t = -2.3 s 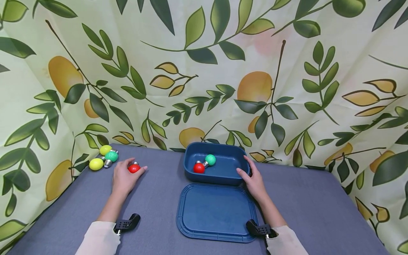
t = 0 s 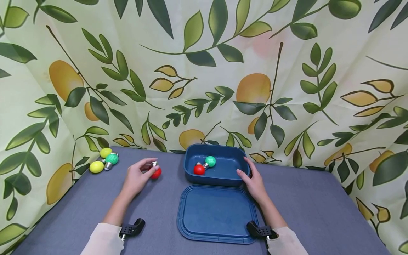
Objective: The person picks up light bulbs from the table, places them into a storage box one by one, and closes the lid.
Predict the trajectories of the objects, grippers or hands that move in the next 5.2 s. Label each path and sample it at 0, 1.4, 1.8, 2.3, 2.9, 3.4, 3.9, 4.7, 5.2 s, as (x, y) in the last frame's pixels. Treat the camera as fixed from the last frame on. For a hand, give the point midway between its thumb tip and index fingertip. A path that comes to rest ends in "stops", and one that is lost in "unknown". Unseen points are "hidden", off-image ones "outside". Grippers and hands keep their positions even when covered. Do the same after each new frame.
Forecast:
red light bulb: (156, 171) (191, 152) (193, 153) (194, 156) (194, 156) (194, 158) stops
left hand: (157, 164) (194, 146) (196, 148) (196, 153) (196, 153) (196, 155) (191, 154) (155, 152) (127, 153)

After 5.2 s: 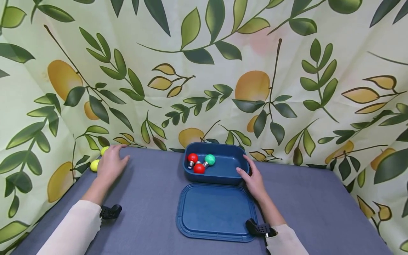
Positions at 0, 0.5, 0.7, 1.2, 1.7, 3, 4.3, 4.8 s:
green light bulb: (113, 157) (115, 156) (117, 156) (118, 157) (121, 160) (159, 166) (165, 163) (167, 164)
left hand: (126, 152) (120, 153) (122, 155) (123, 155) (123, 157) (165, 163) (168, 163) (170, 164)

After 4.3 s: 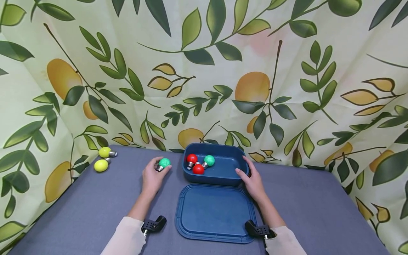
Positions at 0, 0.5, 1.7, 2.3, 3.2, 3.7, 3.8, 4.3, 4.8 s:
green light bulb: (164, 164) (166, 165) (169, 165) (169, 163) (181, 151) (196, 150) (198, 150) (202, 150) (202, 152)
left hand: (167, 163) (169, 164) (174, 165) (168, 159) (183, 148) (198, 145) (200, 146) (205, 145) (206, 148)

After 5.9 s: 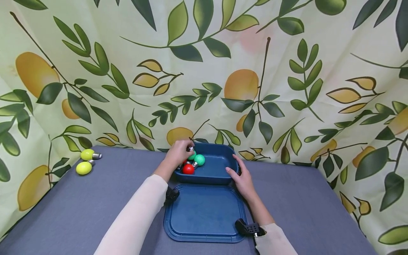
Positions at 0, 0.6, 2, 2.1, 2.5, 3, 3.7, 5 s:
yellow light bulb: (84, 168) (84, 168) (84, 168) (84, 168) (85, 167) (86, 166) (97, 168) (113, 171)
left hand: (196, 150) (190, 145) (123, 159) (118, 159) (98, 158) (86, 164) (97, 167) (119, 169)

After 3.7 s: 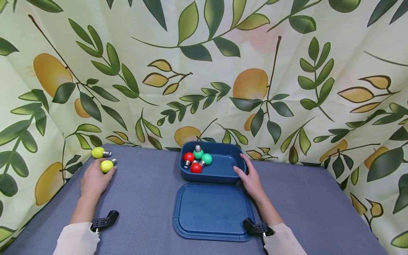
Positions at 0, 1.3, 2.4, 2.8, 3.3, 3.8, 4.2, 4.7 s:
yellow light bulb: (107, 166) (123, 169) (131, 165) (142, 165) (169, 158) (187, 154) (201, 154) (205, 160)
left hand: (107, 165) (128, 167) (139, 162) (149, 158) (174, 152) (192, 144) (205, 146) (209, 154)

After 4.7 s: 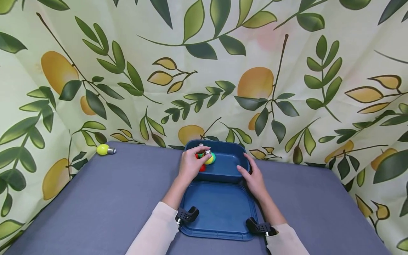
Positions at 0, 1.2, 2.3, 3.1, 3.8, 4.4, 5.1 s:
yellow light bulb: (208, 159) (206, 165) (207, 165) (225, 169) stops
left hand: (212, 152) (211, 159) (212, 159) (209, 155) (170, 141) (128, 138) (108, 148)

